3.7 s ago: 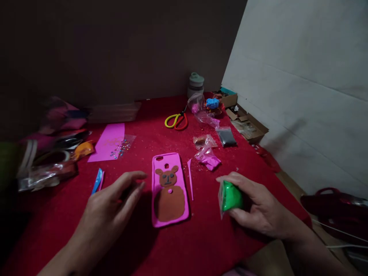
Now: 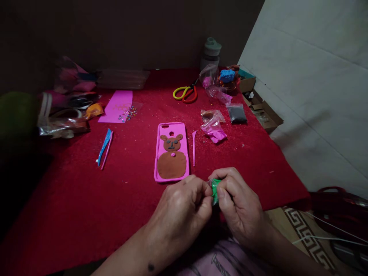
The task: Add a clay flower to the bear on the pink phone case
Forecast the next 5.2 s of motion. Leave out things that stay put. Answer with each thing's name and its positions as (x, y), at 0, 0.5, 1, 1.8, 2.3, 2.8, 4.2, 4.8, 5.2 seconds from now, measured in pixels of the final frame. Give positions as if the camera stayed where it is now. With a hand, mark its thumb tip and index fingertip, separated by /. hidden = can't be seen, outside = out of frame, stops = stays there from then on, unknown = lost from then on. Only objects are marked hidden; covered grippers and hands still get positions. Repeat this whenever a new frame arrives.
plastic bag of green clay: (215, 190) (219, 188) (218, 191) (220, 192) (220, 190) (223, 191) (225, 188) (224, 190) (230, 195)
small piece of green clay: hidden hidden hidden hidden hidden hidden (217, 193) (207, 174) (204, 171)
left hand: (204, 197)/(208, 201) (211, 193)/(216, 194) (206, 197)/(212, 199) (211, 197)/(214, 203) (209, 194)/(212, 199) (218, 195)/(214, 205) (221, 193)/(218, 199) (225, 206)/(209, 179) (215, 193)/(207, 174)
right hand: (221, 190)/(214, 198) (224, 190)/(217, 198) (225, 188)/(218, 199) (226, 187)/(220, 198) (226, 188)/(219, 198) (227, 187)/(222, 197) (228, 184)/(221, 195) (228, 185)/(221, 187) (224, 180)/(219, 180)

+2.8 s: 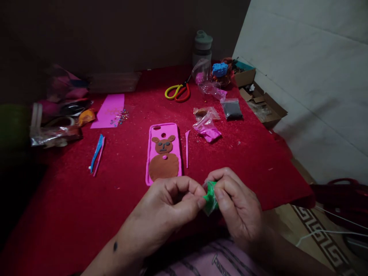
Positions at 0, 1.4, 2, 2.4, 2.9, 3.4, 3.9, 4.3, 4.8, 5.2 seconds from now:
plastic bag of green clay: (210, 197) (210, 194) (211, 195) (218, 200) (221, 205) (206, 166) stops
small piece of green clay: hidden (206, 198) (199, 176) (195, 174) (190, 167) (167, 188) (176, 181) (172, 166) (167, 147) (164, 132)
left hand: (208, 200)/(204, 211) (209, 199)/(207, 204) (217, 210)/(201, 182) (207, 197)/(197, 178) (203, 194)/(190, 172) (169, 185)/(167, 193) (171, 186)/(178, 182) (177, 195)/(189, 189) (110, 182)/(124, 178) (135, 140)/(142, 140)
right hand: (219, 190)/(213, 201) (220, 187)/(213, 199) (220, 188)/(212, 190) (215, 183)/(210, 183) (218, 178)/(219, 191) (215, 141)/(210, 141) (180, 191)/(165, 168) (186, 184)/(175, 184) (162, 119)/(163, 127) (161, 132)/(162, 131)

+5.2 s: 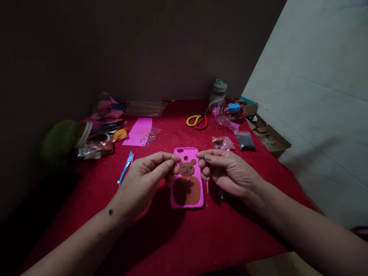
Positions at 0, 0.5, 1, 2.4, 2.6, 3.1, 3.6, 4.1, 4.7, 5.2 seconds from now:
small piece of green clay: (203, 158) (203, 158) hidden (210, 154) (214, 154) hidden hidden hidden (209, 181) (205, 195)
left hand: (177, 161)/(182, 162) (171, 162)/(175, 163) (174, 163)/(178, 165) (170, 162)/(164, 168) (171, 163)/(165, 168) (172, 162)/(167, 167) (173, 163)/(168, 167) (172, 163)/(168, 168) (173, 164)/(171, 163) (205, 225)/(209, 227)
right hand: (203, 158)/(200, 156) (203, 160)/(198, 153) (205, 151)/(204, 155) (209, 151)/(207, 154) (212, 148)/(212, 160) (215, 154)/(212, 153) (210, 173)/(210, 177) (210, 174)/(211, 179) (204, 173)/(195, 176) (198, 213)/(181, 194)

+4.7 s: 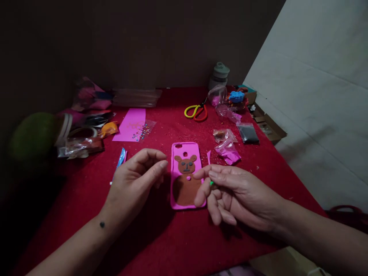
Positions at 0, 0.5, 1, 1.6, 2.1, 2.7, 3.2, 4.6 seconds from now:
small piece of green clay: (212, 182) (209, 200) (205, 221) (206, 219) hidden hidden (211, 212) (210, 222)
left hand: (170, 165)/(168, 163) (211, 237)/(214, 236) (202, 227)/(208, 225) (200, 224)/(209, 221) (198, 223)/(209, 223) (200, 224)/(208, 222) (189, 209)/(198, 205) (202, 225)/(209, 217)
right hand: (205, 173)/(196, 178) (202, 222)/(181, 196) (208, 213)/(193, 233) (207, 215)/(200, 227) (206, 217)/(201, 223) (204, 221)/(195, 232) (212, 209)/(201, 215) (208, 219)/(203, 230)

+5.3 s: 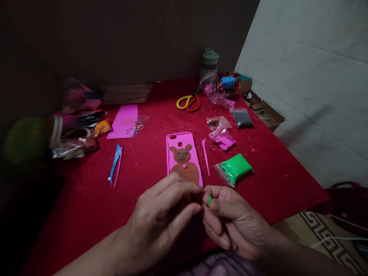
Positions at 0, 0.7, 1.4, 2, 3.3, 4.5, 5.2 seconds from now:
left hand: (194, 204)/(202, 195) (177, 178)/(182, 169) (178, 170)/(178, 162) (179, 173)/(181, 165) (169, 163)/(168, 156) (166, 160)/(165, 154) (169, 163)/(168, 156)
right hand: (206, 200)/(206, 207) (210, 201)/(210, 205) (209, 200)/(209, 206) (211, 208)/(211, 211) (212, 201)/(213, 212) (208, 197)/(208, 208) (207, 197)/(207, 207)

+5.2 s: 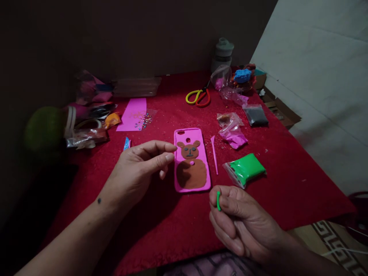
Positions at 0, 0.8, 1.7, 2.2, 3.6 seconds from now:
small piece of green clay: (219, 201) (206, 205) (207, 199) hidden (205, 193)
left hand: (177, 158)/(177, 151) (209, 204)/(212, 207) (209, 203)/(210, 201) (210, 204)/(209, 206) (207, 198)/(205, 203)
right hand: (216, 197)/(215, 207) (208, 204)/(201, 214) (203, 213)/(197, 216) (202, 217)/(197, 216) (201, 210)/(197, 208)

